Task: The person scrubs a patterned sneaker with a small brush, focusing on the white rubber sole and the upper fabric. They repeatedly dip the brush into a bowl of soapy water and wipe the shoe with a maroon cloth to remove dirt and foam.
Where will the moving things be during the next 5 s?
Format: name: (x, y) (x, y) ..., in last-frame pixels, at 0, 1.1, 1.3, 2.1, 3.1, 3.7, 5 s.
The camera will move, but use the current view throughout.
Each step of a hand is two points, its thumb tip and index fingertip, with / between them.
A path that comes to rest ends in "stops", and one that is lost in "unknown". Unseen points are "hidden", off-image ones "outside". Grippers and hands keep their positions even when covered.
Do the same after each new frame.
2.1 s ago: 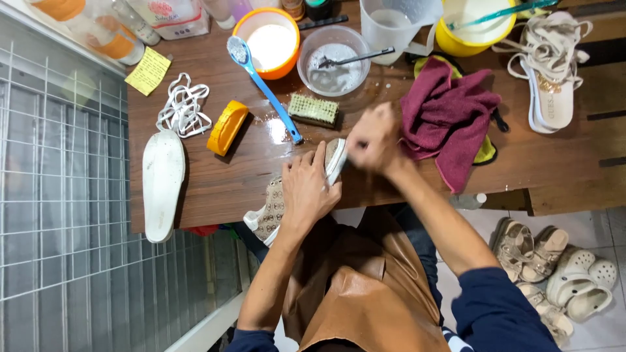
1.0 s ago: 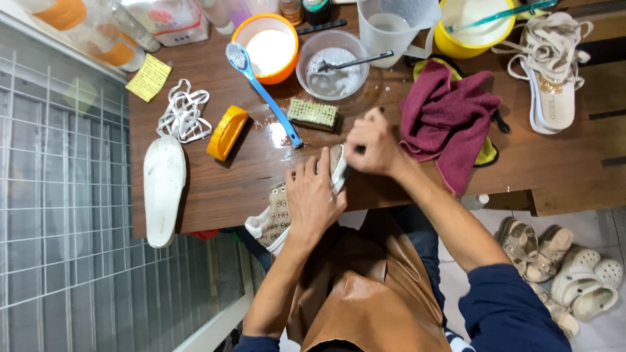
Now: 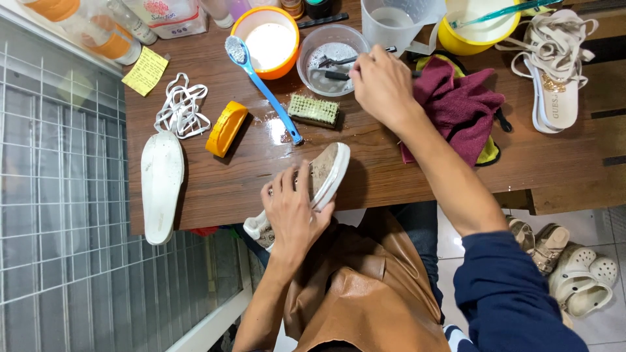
beige patterned sneaker with white sole: (301, 194) (306, 171) stops
small black toothbrush: (372, 75) (361, 126) (352, 141) (363, 130) (380, 115) (370, 123) (378, 120)
left hand: (328, 202)/(304, 162) (329, 179)/(320, 143) (329, 182)/(320, 143) (329, 180)/(320, 144) (329, 180)/(321, 143) (329, 179)/(320, 143) (333, 186)/(324, 146)
right hand: (351, 71)/(358, 71) (345, 130)/(354, 138) (333, 144)/(346, 153) (347, 125)/(357, 137) (363, 109)/(372, 122) (353, 116)/(362, 131) (361, 116)/(367, 130)

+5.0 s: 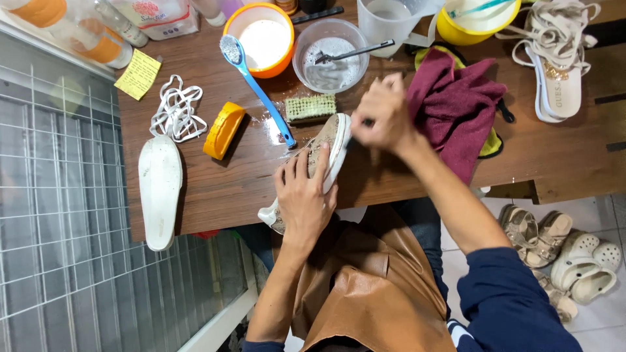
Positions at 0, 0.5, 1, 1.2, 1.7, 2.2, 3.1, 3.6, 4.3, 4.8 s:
small black toothbrush: (378, 114) (387, 102) (396, 113) (395, 107) (380, 111) (370, 135) (384, 123) (374, 140) (373, 130) (372, 131)
left hand: (334, 184)/(324, 144) (338, 184)/(335, 148) (337, 183)/(337, 146) (332, 182)/(338, 146) (339, 185)/(338, 147) (340, 187)/(330, 152) (336, 185)/(326, 149) (333, 186)/(320, 146) (329, 187)/(310, 144) (312, 218)/(284, 193)
right hand: (360, 111)/(367, 126) (370, 96)/(375, 109) (378, 105)/(393, 119) (374, 98)/(390, 112) (359, 113)/(369, 123) (353, 138)/(364, 146) (367, 119)/(376, 133) (356, 141)/(364, 152) (357, 126)/(363, 141) (353, 126)/(361, 141)

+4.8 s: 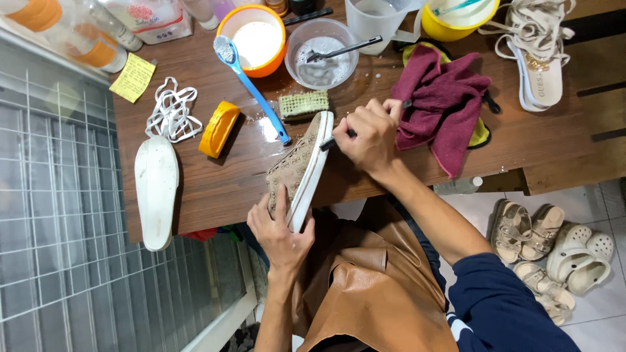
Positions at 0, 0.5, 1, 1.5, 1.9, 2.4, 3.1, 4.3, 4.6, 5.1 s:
beige patterned sneaker with white sole: (300, 174) (302, 174) (302, 178) (311, 168) (321, 163) (324, 163) (320, 164) (329, 161) stops
small black toothbrush: (365, 125) (354, 159) (377, 91) (350, 66) (383, 107) (378, 139) (389, 124) (376, 133) (381, 126) (366, 159)
left hand: (309, 212)/(281, 187) (314, 214)/(286, 189) (316, 221)/(273, 206) (323, 210)/(280, 197) (327, 201)/(287, 183) (336, 197)/(294, 181) (340, 205)/(293, 185) (341, 208)/(308, 178) (339, 207)/(303, 177) (347, 207)/(311, 179)
right hand: (346, 121)/(354, 134) (335, 159)/(342, 173) (367, 78)/(360, 95) (330, 68)/(336, 73) (352, 107)/(370, 123) (352, 136)/(364, 150) (365, 116)/(372, 136) (351, 140)/(361, 152) (361, 127)/(373, 141) (339, 161)/(359, 175)

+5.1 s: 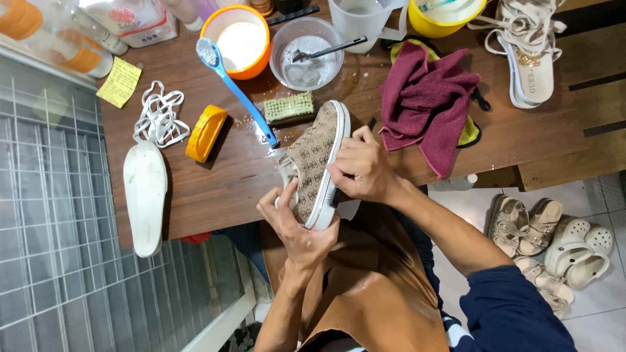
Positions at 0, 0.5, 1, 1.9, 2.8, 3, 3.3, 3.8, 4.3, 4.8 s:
small black toothbrush: (352, 161) (368, 154) (364, 158) (357, 165) (373, 152) (373, 158) (373, 149) (362, 158) (361, 163) (382, 125)
left hand: (334, 210)/(295, 184) (334, 207)/(293, 181) (333, 205)/(290, 175) (333, 205)/(291, 197) (332, 206)/(297, 201) (334, 206)/(297, 202) (334, 206)/(297, 201) (336, 207)/(297, 198) (337, 207)/(298, 198) (340, 209)/(303, 200)
right hand: (325, 164)/(346, 178) (362, 132)/(360, 172) (354, 138)/(358, 165) (335, 162)/(348, 175) (350, 148)/(361, 163) (346, 153)/(362, 166) (350, 144)/(363, 158) (340, 159)/(355, 173) (341, 163)/(353, 176) (359, 119)/(369, 135)

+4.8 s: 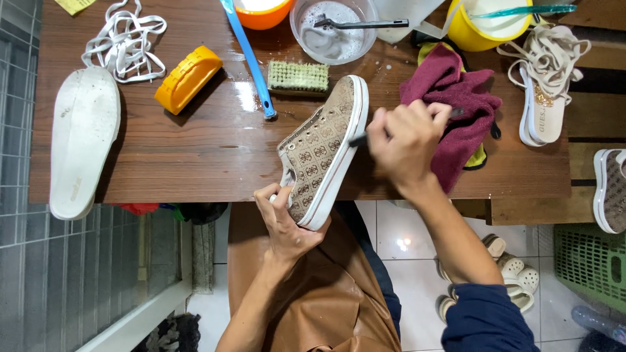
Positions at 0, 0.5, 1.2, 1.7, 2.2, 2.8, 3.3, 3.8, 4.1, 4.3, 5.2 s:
small black toothbrush: (405, 127) (413, 115) (407, 81) (390, 88) (383, 105) (386, 106) (382, 115) (377, 131) (380, 127) (373, 141) (397, 122)
right hand: (381, 113)/(386, 134) (384, 102)/(392, 123) (372, 75)/(388, 95) (358, 91)/(375, 107) (344, 114)/(360, 126) (349, 109)/(368, 123) (344, 119)/(362, 134) (341, 133)/(357, 148) (346, 127)/(362, 142) (346, 144)/(359, 159) (365, 122)/(376, 141)

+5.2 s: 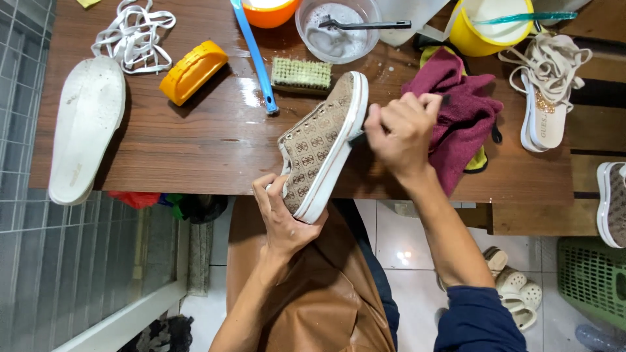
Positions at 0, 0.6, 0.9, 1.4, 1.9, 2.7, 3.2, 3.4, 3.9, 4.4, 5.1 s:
beige patterned sneaker with white sole: (322, 148) (322, 149) (324, 149) (329, 175) (337, 185) (318, 200) (317, 189) (317, 192) (311, 183) (315, 174) (321, 171)
small black toothbrush: (399, 118) (377, 144) (481, 86) (467, 107) (456, 127) (392, 207) (395, 145) (362, 197) (519, 200) (351, 268) (363, 259)
maroon cloth: (451, 113) (451, 113) (446, 121) (426, 125) (390, 124) (380, 140) (395, 120) (368, 137) (435, 189) (319, 170) (347, 185)
left hand: (328, 199)/(289, 178) (327, 201)/(290, 181) (325, 204)/(288, 180) (315, 232)/(279, 193) (311, 241)/(290, 194) (305, 250)/(279, 202) (300, 245)/(277, 197) (308, 245)/(285, 192) (302, 240)/(273, 188) (307, 230)/(285, 178) (313, 233)/(282, 177)
right hand: (367, 117)/(378, 137) (360, 106)/(365, 128) (466, 55)/(456, 85) (449, 90)/(432, 113) (445, 105)/(426, 102) (387, 183)/(375, 173) (393, 145)/(393, 117) (353, 177)/(358, 162) (436, 170)/(439, 160) (312, 245)/(305, 237) (316, 249)/(314, 231)

